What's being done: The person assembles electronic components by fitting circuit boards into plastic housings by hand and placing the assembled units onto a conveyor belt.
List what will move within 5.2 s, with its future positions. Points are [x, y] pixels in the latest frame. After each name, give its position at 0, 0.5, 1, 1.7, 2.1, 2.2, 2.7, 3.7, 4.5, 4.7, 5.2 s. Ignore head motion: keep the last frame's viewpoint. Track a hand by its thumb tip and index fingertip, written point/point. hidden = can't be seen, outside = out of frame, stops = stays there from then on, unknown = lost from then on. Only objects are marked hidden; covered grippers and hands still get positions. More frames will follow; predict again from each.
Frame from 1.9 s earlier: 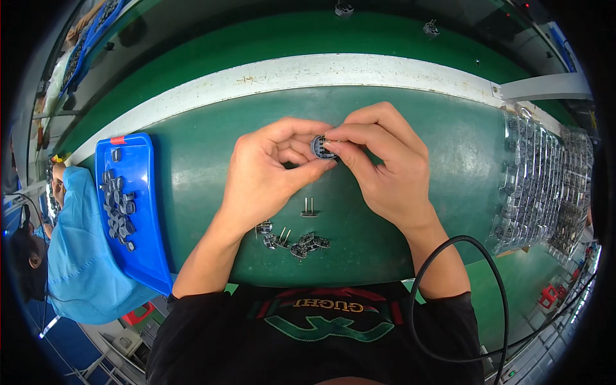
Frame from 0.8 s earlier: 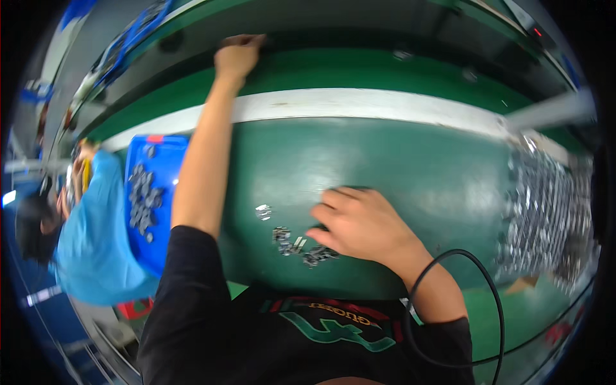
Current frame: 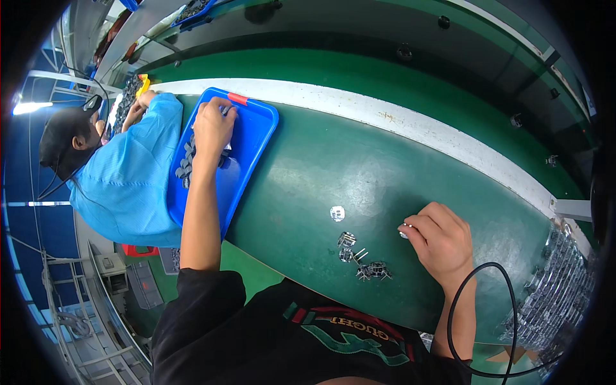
gray plastic housing: [225, 112] [310, 131] [411, 211] [390, 107] [377, 70] [373, 62] stops
round circuit board with pins: [404, 231] [406, 221] [426, 216] [393, 108] [377, 69] [373, 60] stops
gray plastic housing: hidden hidden hidden hidden hidden hidden [204, 161] [315, 154] [420, 193] [425, 195] [426, 201]
round circuit board with pins: [346, 240] [346, 240] [346, 240] [346, 240] [350, 241] [375, 231] [413, 213] [422, 204] [431, 204] [430, 205] [441, 205]
left hand: [231, 110]/[223, 106] [310, 144]/[311, 114] [398, 226]/[419, 198] [387, 111]/[392, 97] [367, 54]/[361, 49] [359, 54]/[351, 49] [216, 164]/[208, 154] [297, 167]/[292, 124] [409, 201]/[422, 176] [406, 186]/[421, 170] [413, 208]/[426, 184]
right hand: [405, 230]/[413, 229] [412, 221]/[416, 216] [426, 214]/[432, 209] [403, 224]/[394, 209] [372, 258]/[351, 247] [380, 251]/[363, 238] [416, 219]/[421, 205] [431, 214]/[429, 198] [433, 206]/[440, 198] [432, 207]/[441, 205] [435, 207]/[446, 206]

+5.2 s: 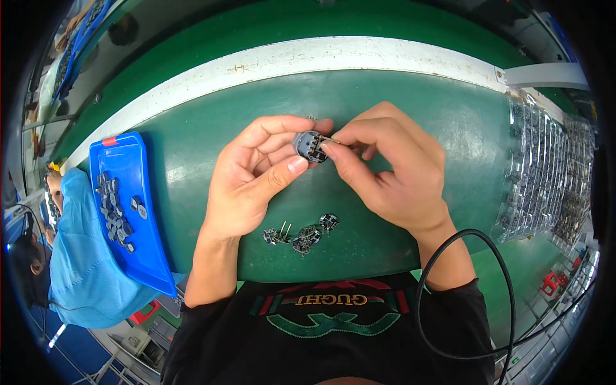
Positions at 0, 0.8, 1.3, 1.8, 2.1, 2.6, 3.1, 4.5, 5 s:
gray plastic housing: [308, 145] [293, 113] [218, 10] outside stops
round circuit board with pins: [317, 148] [284, 112] [266, 40] outside stops
gray plastic housing: hidden hidden [103, 91] [136, 68] [174, 48] [310, 150] [302, 122] hidden hidden
round circuit board with pins: [309, 125] [309, 125] [318, 131] [328, 137] [328, 138] [316, 149] [299, 113] hidden hidden
gray plastic housing: hidden hidden hidden hidden hidden hidden hidden [125, 208] [109, 200]
round circuit board with pins: [271, 236] [271, 236] [271, 236] [271, 236] [271, 236] [271, 236] [271, 236] [304, 170] [303, 188]
gray plastic housing: hidden hidden hidden hidden hidden hidden hidden [149, 208] [123, 207]
left hand: [302, 160]/[309, 121] [272, 112]/[273, 90] [228, 3]/[223, 2] [124, 69]/[116, 78] [179, 64]/[176, 39] [296, 168]/[319, 127] [289, 122]/[303, 91] [146, 202]/[136, 193] [139, 195]/[122, 169]
right hand: [332, 143]/[343, 138] [332, 147]/[326, 129] [332, 155]/[314, 138] [327, 154]/[316, 146] [331, 142]/[328, 134] [328, 147]/[329, 136] [335, 134]/[316, 115] [333, 176]/[317, 162] [327, 177]/[322, 163]

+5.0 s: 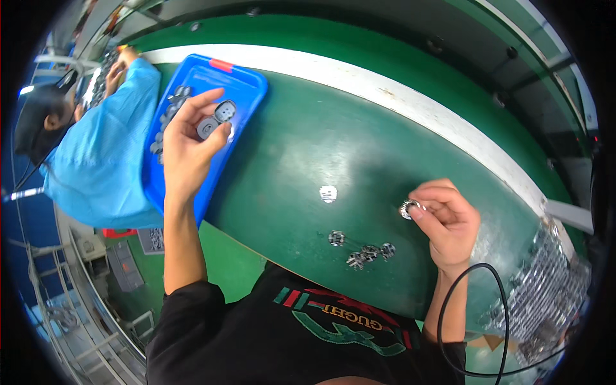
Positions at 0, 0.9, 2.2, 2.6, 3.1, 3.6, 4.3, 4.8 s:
gray plastic housing: [224, 112] [379, 190] hidden [490, 99] stops
round circuit board with pins: [409, 210] [401, 193] hidden [491, 98] stops
gray plastic housing: [208, 128] [389, 188] [353, 107] [321, 77] [346, 95] [371, 122] [379, 112] hidden
round circuit board with pins: [328, 193] [328, 193] [328, 193] [328, 193] [335, 180] [376, 122] [384, 115] hidden
left hand: [233, 129]/[230, 94] [399, 207]/[413, 175] [336, 91]/[362, 93] [300, 68]/[321, 63] [318, 82]/[351, 72] [354, 120]/[372, 100] [372, 123]/[373, 84] [388, 25]/[380, 6]
right hand: [412, 212]/[417, 200] [421, 194]/[431, 184] [410, 22]/[409, 16] [335, 25]/[338, 23] [344, 183]/[345, 171] [391, 124]/[396, 115] [393, 117]/[394, 105] [480, 73]/[475, 65]

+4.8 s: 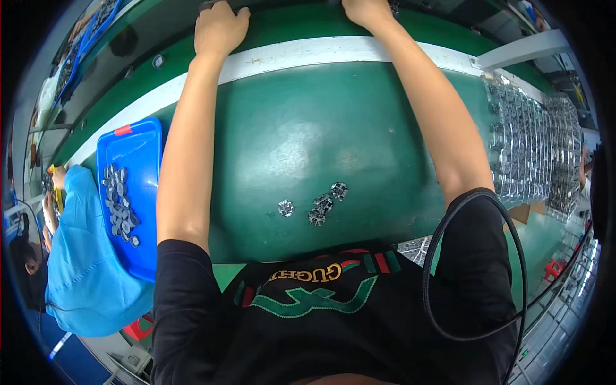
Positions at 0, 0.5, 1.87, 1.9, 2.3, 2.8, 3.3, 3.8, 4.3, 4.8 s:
gray plastic housing: hidden hidden [284, 81] [285, 82] [300, 80] [308, 83] [316, 14] outside stops
round circuit board with pins: [339, 191] [340, 190] [315, 103] [315, 103] [307, 92] [307, 87] [317, 14] outside stops
gray plastic housing: [158, 61] [158, 61] [158, 61] [158, 61] [158, 61] [158, 61] [209, 36] [268, 18] [302, 70] [319, 109]
round circuit board with pins: hidden hidden hidden hidden hidden hidden hidden [335, 123] [337, 106] [323, 119]
left hand: [239, 8]/outside [261, 14]/[251, 4] [266, 110]/[287, 87] [270, 110]/[289, 87] [284, 115]/[295, 94] [297, 117]/[296, 89] [301, 20]/[300, 12] [282, 13]/[272, 1] [295, 70]/[299, 53] [308, 118]/[313, 90]
right hand: outside [340, 199]/[326, 189] [324, 118]/[323, 102] [325, 114]/[324, 101] [322, 110]/[323, 100] [316, 113]/[318, 101] [332, 205]/[319, 201] [350, 122]/[337, 118] [346, 98]/[348, 95] [335, 108]/[337, 96]

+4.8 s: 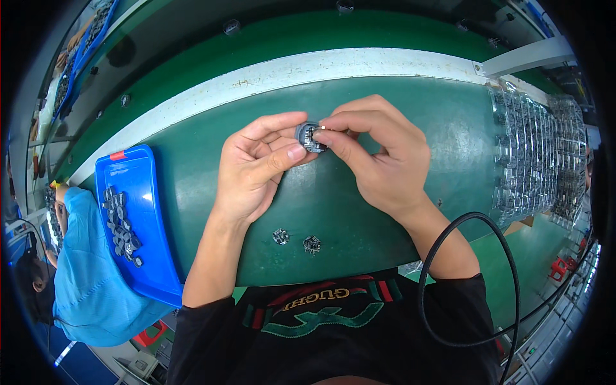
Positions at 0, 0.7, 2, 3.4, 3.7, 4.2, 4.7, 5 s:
gray plastic housing: [308, 137] [310, 128] outside stops
round circuit board with pins: [316, 139] [314, 128] outside stops
gray plastic housing: [231, 27] [231, 27] [339, 25] [301, 71] [271, 7] outside outside hidden
round circuit board with pins: hidden hidden hidden [312, 75] [274, 5] outside outside hidden
gray plastic housing: hidden hidden hidden hidden hidden [216, 41] [282, 103] [310, 120]
round circuit board with pins: hidden hidden hidden hidden hidden [316, 179] [312, 155] [312, 155]
left hand: [295, 147]/[301, 113] [303, 143]/[302, 109] [292, 37]/[291, 29] [253, 62]/[251, 47] [256, 8]/[253, 4] [227, 45]/[223, 32] [264, 96]/[276, 82] [282, 119]/[298, 99]
right hand: [325, 135]/[326, 123] [326, 130]/[319, 122] [324, 145]/[328, 143] [317, 221]/[316, 211] [317, 247]/[318, 240] [331, 178]/[309, 178] [327, 148]/[315, 138] [329, 133]/[331, 118]

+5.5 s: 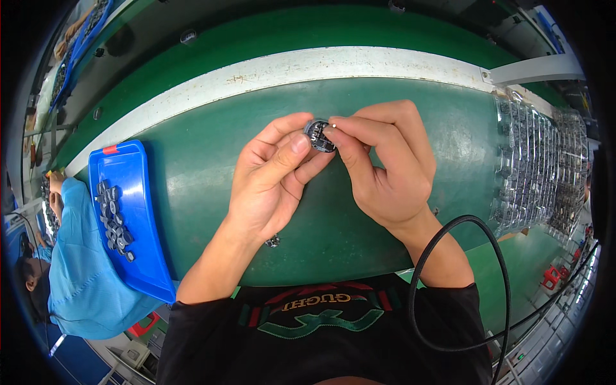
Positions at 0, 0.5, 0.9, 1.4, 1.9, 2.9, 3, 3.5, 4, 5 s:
gray plastic housing: [317, 134] [312, 131] [302, 127] [219, 17] hidden hidden hidden hidden hidden hidden
round circuit board with pins: [323, 138] [318, 132] [307, 128] [220, 16] hidden hidden hidden hidden hidden hidden
gray plastic housing: [189, 38] [189, 38] [189, 38] [189, 38] [258, 7] [305, 138] [305, 138] [310, 151] [241, 49] [241, 7]
round circuit board with pins: [306, 160] [306, 160] [306, 160] [313, 154] [320, 151] [328, 140] [325, 137] [315, 152] [245, 49] [240, 5]
gray plastic housing: [97, 114] [97, 114] [97, 114] [97, 114] [97, 114] [97, 114] [97, 114] [97, 114] [97, 114] [221, 106]
round circuit board with pins: [272, 241] [272, 241] [272, 241] [272, 241] [272, 241] [272, 241] [272, 241] [272, 241] [280, 213] [302, 139]
left hand: [294, 138]/[310, 115] [310, 147]/[307, 116] [303, 142]/[299, 112] [218, 16]/[218, 9] [256, 14]/[249, 2] [291, 145]/[299, 111] [291, 146]/[301, 112] [297, 154]/[308, 129] [249, 50]/[246, 37] [252, 119]/[244, 84]
right hand: [334, 129]/[340, 122] [331, 130]/[335, 123] [329, 136]/[328, 123] [321, 170]/[305, 162] [322, 157]/[322, 150] [340, 132]/[337, 118] [340, 135]/[336, 122] [328, 158]/[320, 142] [288, 227]/[259, 219] [319, 149]/[310, 139]

